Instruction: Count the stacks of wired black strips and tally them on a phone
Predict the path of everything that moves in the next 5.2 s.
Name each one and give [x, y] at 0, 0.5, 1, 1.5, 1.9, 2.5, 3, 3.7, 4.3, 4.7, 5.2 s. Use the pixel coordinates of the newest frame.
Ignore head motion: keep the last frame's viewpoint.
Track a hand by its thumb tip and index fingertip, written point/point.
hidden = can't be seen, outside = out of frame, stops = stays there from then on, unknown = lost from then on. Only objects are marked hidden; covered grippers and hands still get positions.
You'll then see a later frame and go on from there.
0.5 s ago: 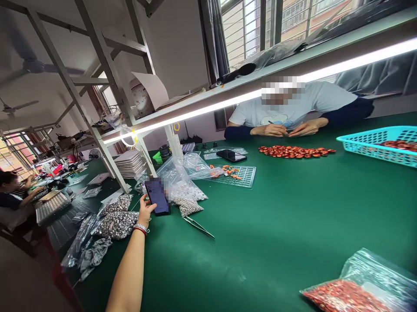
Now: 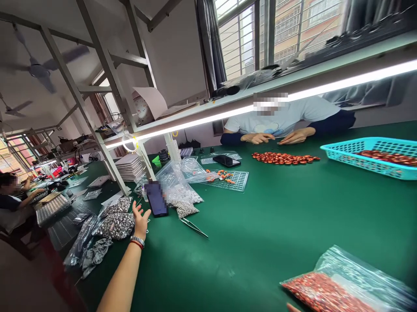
left hand: [149, 210]/[137, 202] [242, 311]/[218, 260] outside outside outside outside unknown

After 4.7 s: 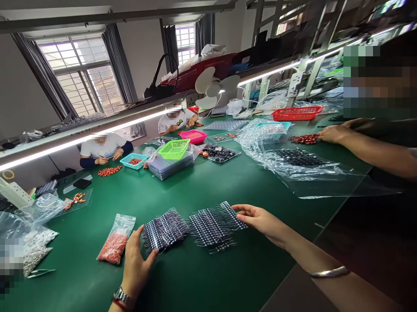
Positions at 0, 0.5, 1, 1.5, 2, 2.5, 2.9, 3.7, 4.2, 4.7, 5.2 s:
stack of wired black strips: [233, 216] [225, 217] [231, 225] stops
stack of wired black strips: hidden hidden hidden hidden outside outside [85, 306] stops
stack of wired black strips: hidden hidden hidden hidden hidden hidden hidden [154, 284] [167, 303] [165, 293] [163, 292]
left hand: [153, 248]/[141, 228] [161, 263]/[153, 217] [158, 259]/[154, 216] [152, 264]/[146, 218] outside/[129, 273] outside/[126, 275] outside/[134, 257] outside/[147, 261] outside/[161, 275] outside/[161, 267] outside/[158, 263]
right hand: [235, 215]/[228, 209] [220, 215]/[216, 212] [173, 232]/[164, 222] [166, 234]/[155, 222] [165, 261]/[142, 234] [159, 283]/[129, 253] [164, 278]/[135, 245] [171, 273]/[141, 243] [175, 241]/[153, 211] [180, 250]/[156, 218] [219, 305]/[172, 256]

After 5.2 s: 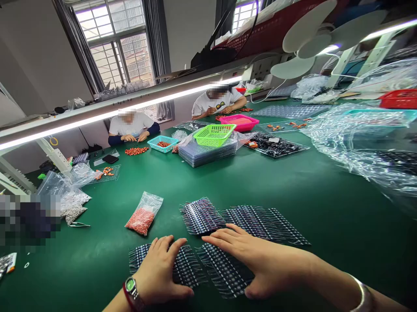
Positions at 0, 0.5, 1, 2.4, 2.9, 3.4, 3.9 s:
zip bag of orange parts: [144, 213] [144, 213] [144, 213] [144, 213] [144, 213] [143, 212] [136, 222]
stack of wired black strips: [201, 215] [207, 212] [207, 212] [214, 188] stops
stack of wired black strips: [223, 270] [224, 258] [224, 258] [224, 258] [224, 258] hidden hidden
left hand: [189, 298]/[185, 241] [190, 220]/[180, 208] [193, 208]/[184, 203] [208, 200]/[198, 190] [137, 225]/[132, 215] [138, 224]/[137, 208] [153, 219]/[144, 222]
right hand: [255, 297]/[202, 238] [214, 208]/[208, 197] [198, 198]/[201, 200] [248, 224]/[229, 196] [238, 240]/[216, 224] [146, 197]/[148, 197] [143, 210]/[143, 213]

